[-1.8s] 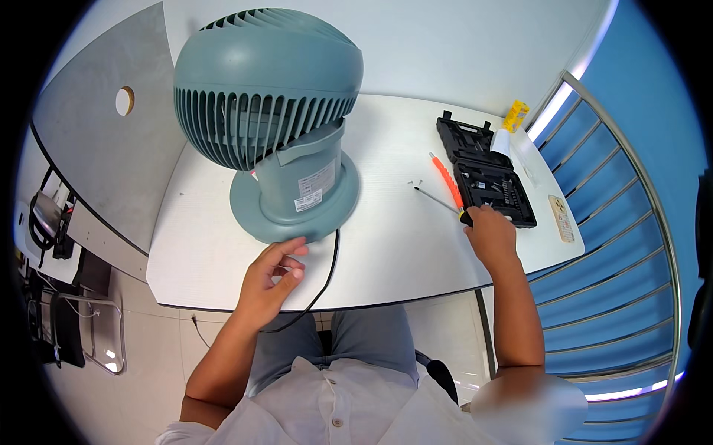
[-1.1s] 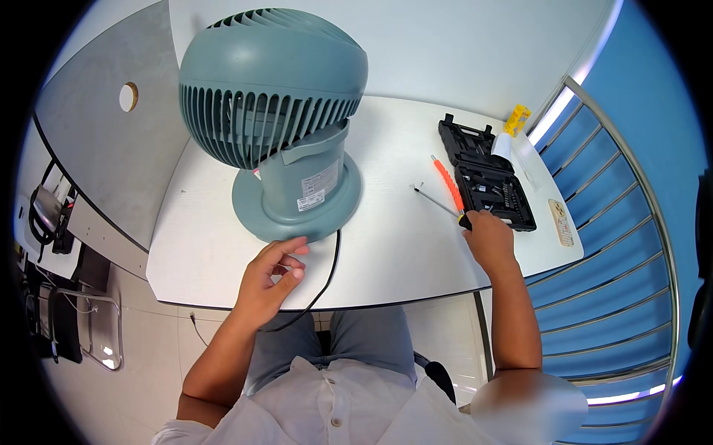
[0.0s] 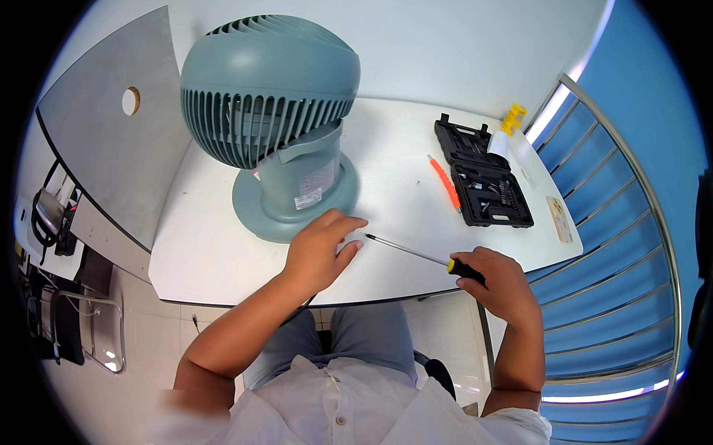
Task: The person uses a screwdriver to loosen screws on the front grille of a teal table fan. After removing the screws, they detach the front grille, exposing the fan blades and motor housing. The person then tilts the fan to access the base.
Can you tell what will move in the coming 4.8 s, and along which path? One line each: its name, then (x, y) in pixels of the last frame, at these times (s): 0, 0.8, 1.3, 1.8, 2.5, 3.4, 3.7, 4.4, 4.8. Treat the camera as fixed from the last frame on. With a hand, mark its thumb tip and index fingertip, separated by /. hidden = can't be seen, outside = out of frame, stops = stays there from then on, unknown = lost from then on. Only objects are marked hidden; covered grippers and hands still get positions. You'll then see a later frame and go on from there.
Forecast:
teal table fan: (281, 127) (281, 127) (281, 127) (281, 127) (278, 130) (265, 130) (259, 130) (255, 129) (254, 122)
black and yellow screwdriver: (446, 264) (493, 291) (442, 276) (406, 267) (375, 287) (364, 295) stops
small silver screw: (362, 233) (396, 199) (413, 182) stops
left hand: (355, 246)/(362, 226) (404, 183)/(404, 180) (419, 227)/(416, 232) (334, 49)/(306, 7) (233, 48)/(245, 21) (170, 90)/(184, 55) (166, 101)/(176, 71) (151, 118)/(172, 91) (159, 118)/(179, 96)
right hand: (460, 282)/(456, 258) (500, 311)/(503, 290) (448, 307)/(448, 283) (404, 299)/(396, 271) (378, 317)/(371, 287) (370, 322)/(364, 293) stops

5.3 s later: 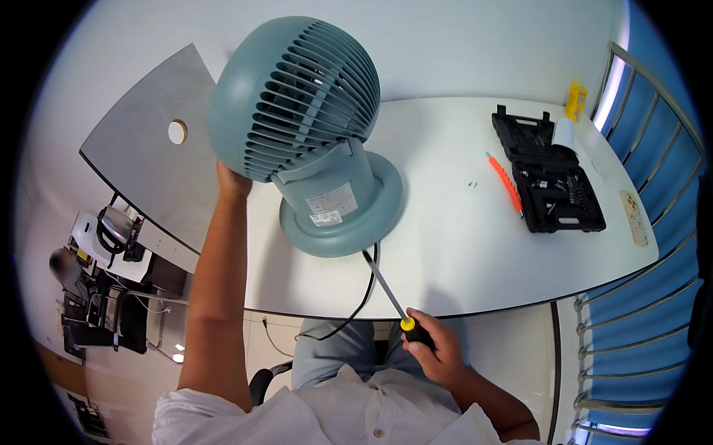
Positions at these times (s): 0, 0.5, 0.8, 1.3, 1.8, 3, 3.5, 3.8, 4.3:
black and yellow screwdriver: (403, 317) (386, 219) (366, 208) (368, 188) (364, 187) (372, 182) stops
left hand: (222, 138)/(237, 125) (286, 49)/(273, 22) (279, 58)/(268, 25) unknown
right hand: (407, 344)/(406, 312) (406, 254)/(408, 225) (388, 238)/(388, 210) (390, 223)/(389, 192) (383, 220)/(385, 188) (387, 211)/(400, 212) (390, 204)/(406, 201) (391, 202)/(398, 209) (380, 208)/(398, 196)

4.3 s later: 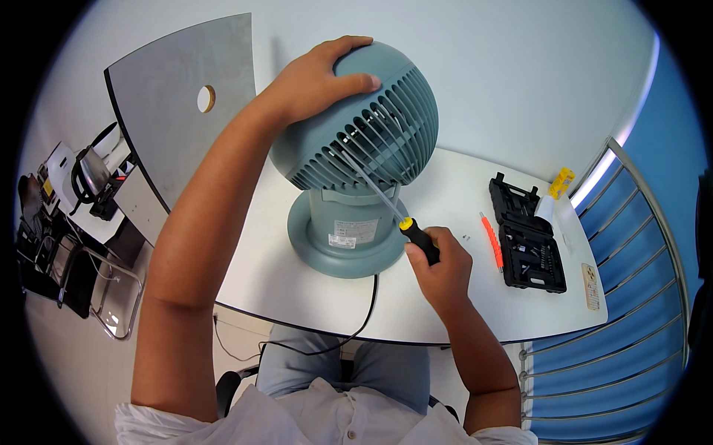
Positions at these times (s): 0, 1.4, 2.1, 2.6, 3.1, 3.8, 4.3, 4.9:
right hand: (407, 244)/(422, 237) (416, 235)/(430, 226) (416, 230)/(432, 221) (420, 233)/(427, 224) (410, 239)/(417, 232) (412, 239)/(418, 228) (415, 241)/(430, 219) (419, 237)/(436, 230)

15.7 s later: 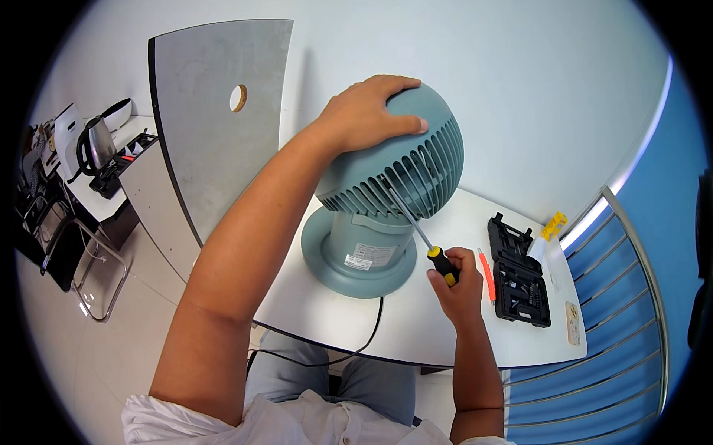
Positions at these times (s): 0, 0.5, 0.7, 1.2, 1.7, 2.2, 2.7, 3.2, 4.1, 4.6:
black and yellow screwdriver: (430, 246) (425, 247) (425, 248) (426, 253) (463, 324) (468, 350) (492, 353) (507, 314) (491, 252) (485, 252)
small silver screw: hidden hidden hidden hidden (452, 255) (483, 296) (504, 297) (504, 297) hidden hidden
right hand: (432, 273)/(445, 259) (428, 274)/(444, 261) (427, 274)/(445, 261) (427, 280)/(445, 267) (458, 349)/(470, 341) (465, 373)/(475, 364) (483, 374)/(494, 369) (489, 335)/(490, 326) (475, 271)/(478, 262) (472, 272)/(474, 264)

